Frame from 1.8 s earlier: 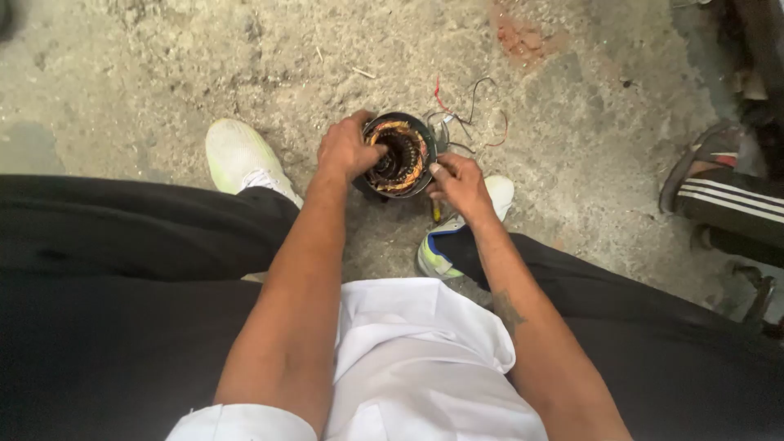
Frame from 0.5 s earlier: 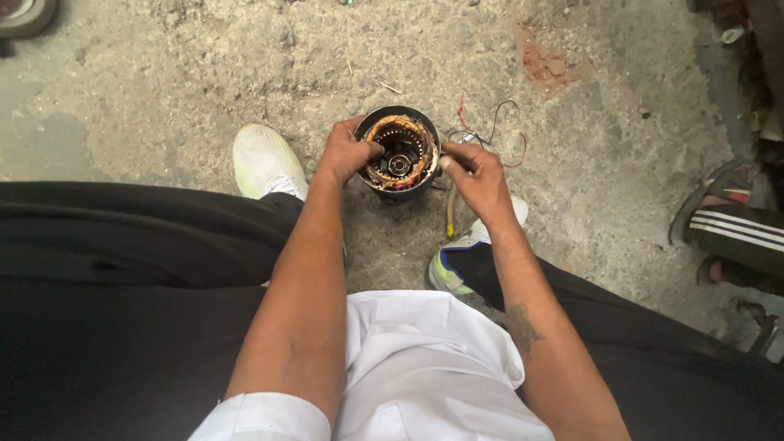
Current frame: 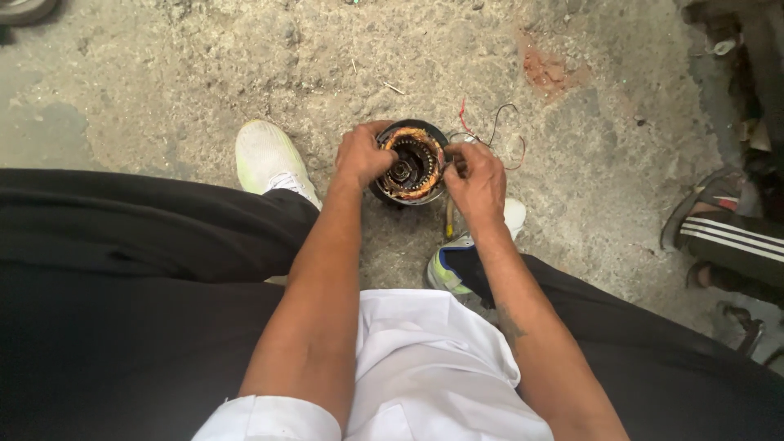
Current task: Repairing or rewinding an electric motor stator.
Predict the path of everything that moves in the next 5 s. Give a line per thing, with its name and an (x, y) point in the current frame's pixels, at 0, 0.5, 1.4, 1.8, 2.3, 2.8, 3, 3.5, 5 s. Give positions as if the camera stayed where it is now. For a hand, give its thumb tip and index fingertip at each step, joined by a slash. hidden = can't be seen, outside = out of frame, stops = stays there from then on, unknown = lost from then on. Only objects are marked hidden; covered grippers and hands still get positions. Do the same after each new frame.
right hand: (452, 164)/(451, 149) (455, 166)/(453, 160) (453, 176)/(453, 164) (454, 169)/(455, 159) (450, 171)/(454, 165) (451, 172)/(454, 165) (449, 178)/(449, 171) (439, 173)/(436, 165) (475, 145)/(472, 140)

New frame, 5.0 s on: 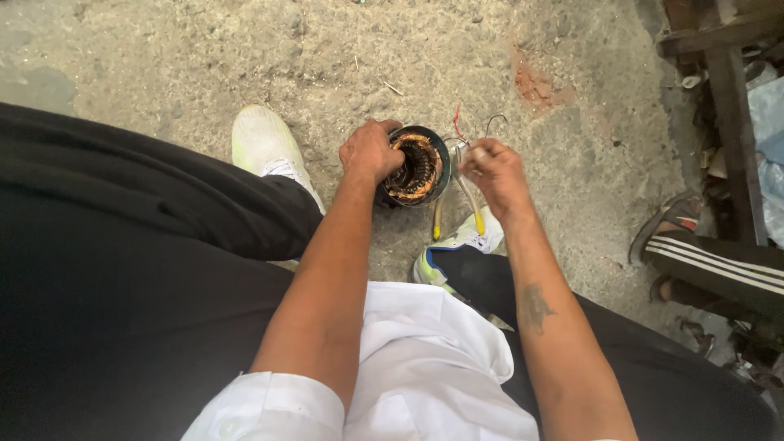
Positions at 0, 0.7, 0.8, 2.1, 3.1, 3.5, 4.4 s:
left hand: (393, 154)/(398, 125) (395, 156)/(399, 126) (394, 155)/(398, 125) (432, 168)/(411, 119) (428, 151)/(434, 147) (407, 147)/(413, 113) (395, 158)/(396, 112)
right hand: (476, 152)/(473, 147) (438, 170)/(442, 162) (431, 172)/(440, 159) (446, 174)/(447, 157) (447, 172)/(454, 160) (444, 165)/(452, 149) (458, 154)/(464, 153)

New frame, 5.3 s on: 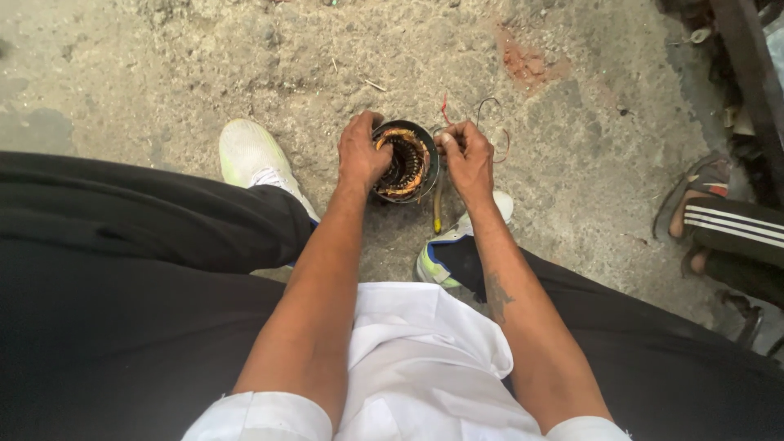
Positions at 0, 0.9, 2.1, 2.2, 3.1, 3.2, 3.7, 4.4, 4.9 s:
left hand: (387, 146)/(378, 121) (384, 144)/(378, 121) (389, 140)/(382, 112) (390, 141)/(382, 113) (387, 140)/(382, 116) (388, 139)/(383, 116) (388, 139)/(381, 115) (406, 146)/(409, 138) (411, 175)/(422, 168)
right hand: (446, 135)/(444, 137) (430, 180)/(432, 171) (447, 144)/(441, 138) (447, 147)/(444, 139) (430, 193)/(429, 198) (433, 190)/(432, 197) (449, 191)/(452, 195) (449, 170)/(446, 164) (443, 179)/(445, 173)

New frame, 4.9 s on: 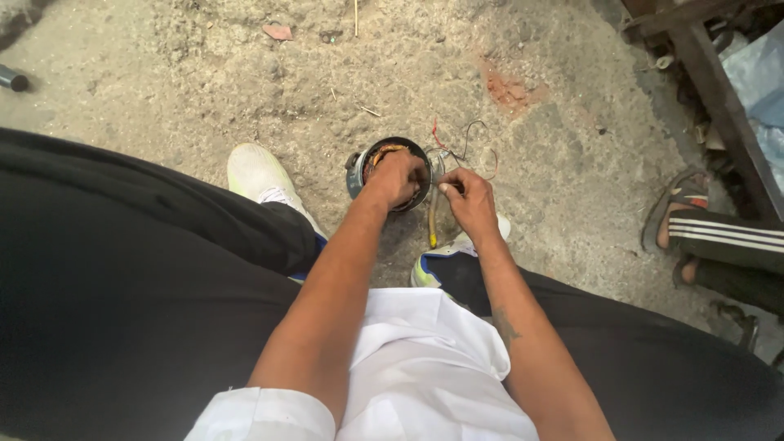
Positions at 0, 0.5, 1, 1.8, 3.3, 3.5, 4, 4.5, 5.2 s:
yellow-handled pliers: (437, 200) (437, 200) (437, 200) (437, 200) (437, 200) (437, 200) (437, 200) (441, 190) (613, 74)
left hand: (412, 185)/(422, 178) (419, 183)/(424, 175) (420, 178)/(422, 177) (418, 176)/(419, 170) (408, 167)/(410, 161) (411, 171)/(417, 164) (422, 174)/(423, 166) (423, 174)/(422, 168) (413, 178)/(417, 168)
right hand: (443, 186)/(445, 181) (432, 189)/(434, 178) (436, 185)/(441, 182) (436, 175)/(442, 173) (439, 170)/(441, 170) (439, 173)/(440, 173) (471, 159)/(462, 165) (434, 207)/(458, 193) (540, 160)/(528, 123)

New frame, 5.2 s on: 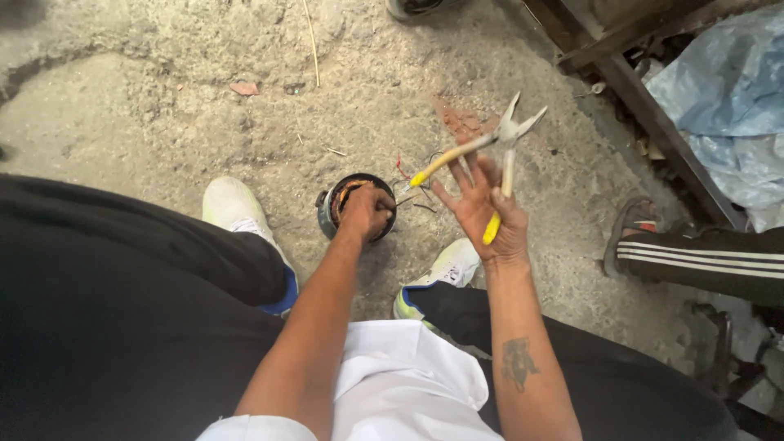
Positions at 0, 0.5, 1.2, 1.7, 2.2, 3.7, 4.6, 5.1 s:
yellow-handled pliers: (496, 153) (440, 225) (409, 232) (407, 231) (408, 231) (416, 221) (411, 234) (411, 232)
right hand: (494, 196)/(481, 164) (437, 247)/(430, 238) (411, 256)/(414, 247) (408, 253)/(422, 253) (408, 251)/(419, 252) (413, 241)/(422, 247) (410, 253)/(420, 253) (408, 252)/(420, 251)

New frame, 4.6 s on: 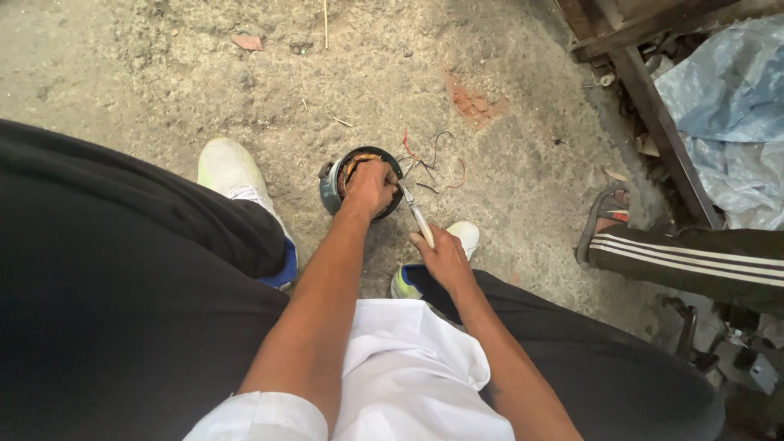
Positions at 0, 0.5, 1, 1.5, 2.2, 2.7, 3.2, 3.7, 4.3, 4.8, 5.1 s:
yellow-handled pliers: (418, 217) (417, 214) (417, 213) (416, 214) (419, 209) (423, 205) (436, 208) (408, 206) stops
right hand: (413, 236)/(422, 235) (411, 234)/(421, 234) (412, 236)/(422, 237) (410, 234)/(422, 232) (414, 229)/(422, 231) (416, 225)/(422, 232) (424, 222)/(428, 230) (396, 195)/(404, 183) (403, 192)/(413, 190) (418, 197)/(424, 200) (424, 197)/(425, 204)

